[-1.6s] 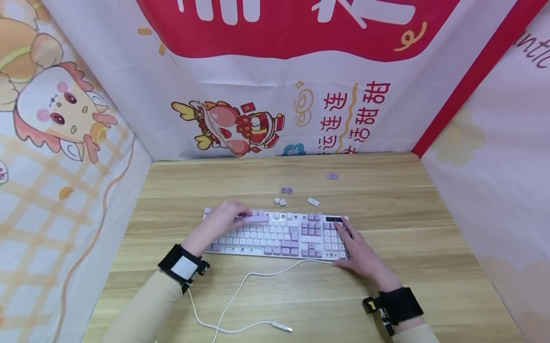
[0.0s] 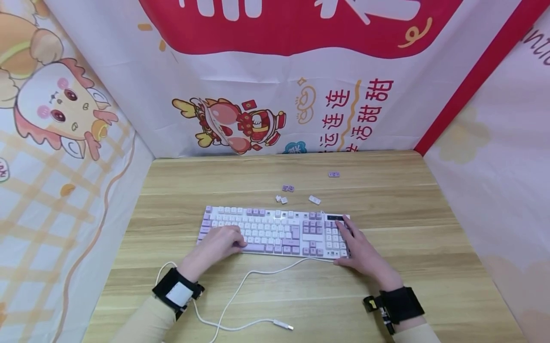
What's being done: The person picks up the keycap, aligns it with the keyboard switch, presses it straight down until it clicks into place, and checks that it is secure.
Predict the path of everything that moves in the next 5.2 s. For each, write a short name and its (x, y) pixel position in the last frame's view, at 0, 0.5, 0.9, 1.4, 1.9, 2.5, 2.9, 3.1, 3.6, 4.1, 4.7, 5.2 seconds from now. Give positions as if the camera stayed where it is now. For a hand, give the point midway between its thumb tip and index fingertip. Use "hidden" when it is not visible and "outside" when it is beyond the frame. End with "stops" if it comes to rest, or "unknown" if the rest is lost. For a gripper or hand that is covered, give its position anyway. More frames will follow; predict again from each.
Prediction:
left hand: (240, 249) (241, 249) (244, 247) (250, 236) (259, 231) (270, 210) (274, 199) (275, 198) (277, 199) stops

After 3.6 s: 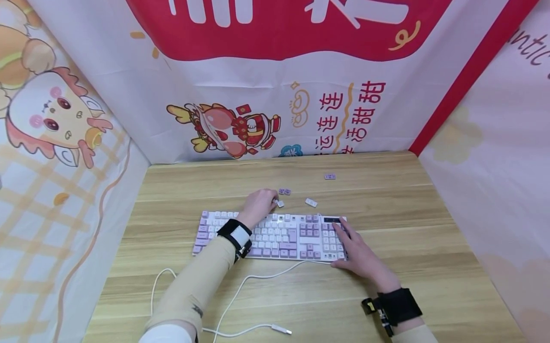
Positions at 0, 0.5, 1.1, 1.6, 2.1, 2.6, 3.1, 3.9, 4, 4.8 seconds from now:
small white keycap: (276, 201) (275, 201) (275, 202) (275, 202) (274, 202) (274, 203) (277, 206) (281, 214) stops
left hand: (273, 202) (273, 202) (275, 201) (274, 205) (274, 205) (272, 205) (275, 207) (279, 214) stops

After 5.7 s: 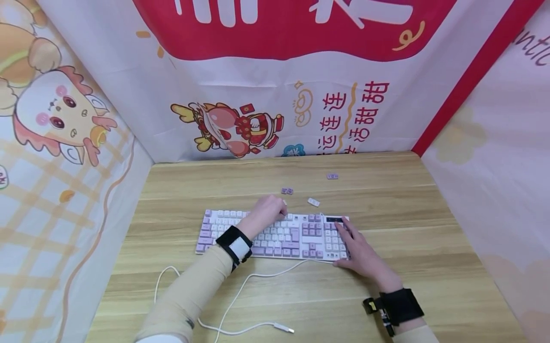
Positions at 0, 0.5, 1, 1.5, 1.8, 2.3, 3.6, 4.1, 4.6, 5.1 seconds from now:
left hand: (282, 217) (281, 217) (281, 216) (281, 216) (282, 216) (282, 216) (282, 217) (280, 212) (279, 203) (285, 201)

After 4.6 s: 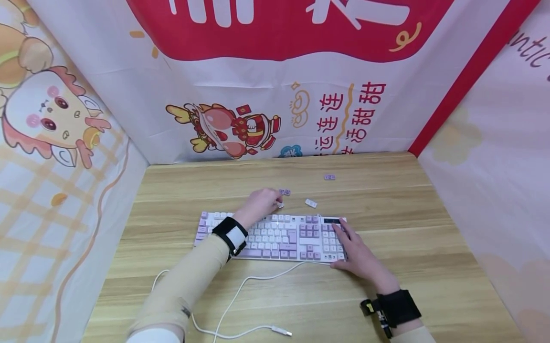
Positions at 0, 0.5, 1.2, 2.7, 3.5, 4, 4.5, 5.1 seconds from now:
small white keycap: (281, 205) (282, 203) (284, 200) (284, 196) (286, 205) (290, 213) (293, 214) (294, 216)
left hand: (276, 204) (282, 202) (282, 203) (283, 198) (284, 207) (288, 211) (291, 213) (292, 215)

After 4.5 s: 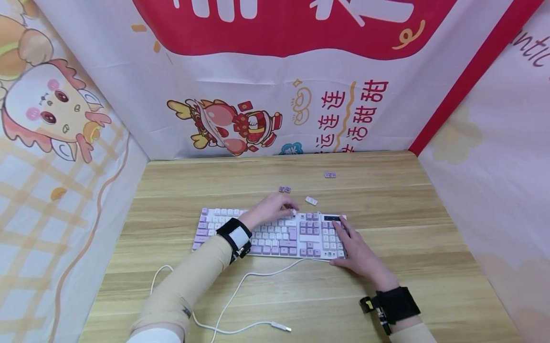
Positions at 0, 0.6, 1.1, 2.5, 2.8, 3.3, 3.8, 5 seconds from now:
left hand: (292, 211) (292, 212) (293, 215) (293, 216) (293, 215) (293, 215) (293, 214) (280, 189)

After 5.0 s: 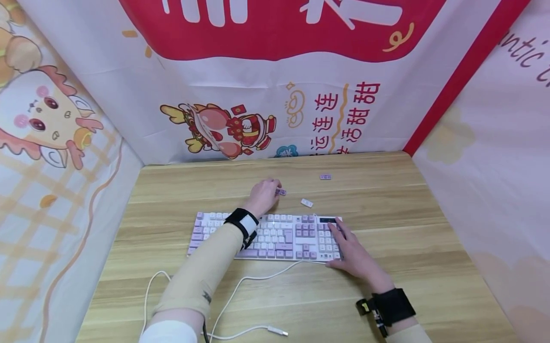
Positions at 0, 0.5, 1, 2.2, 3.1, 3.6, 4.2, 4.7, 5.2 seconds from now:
small purple keycap: (278, 191) (279, 192) (272, 193) (268, 192) (264, 200) (261, 207) (259, 215) (259, 216) hidden
left hand: (275, 192) (276, 191) (270, 193) (267, 194) (262, 202) (260, 207) (259, 213) stops

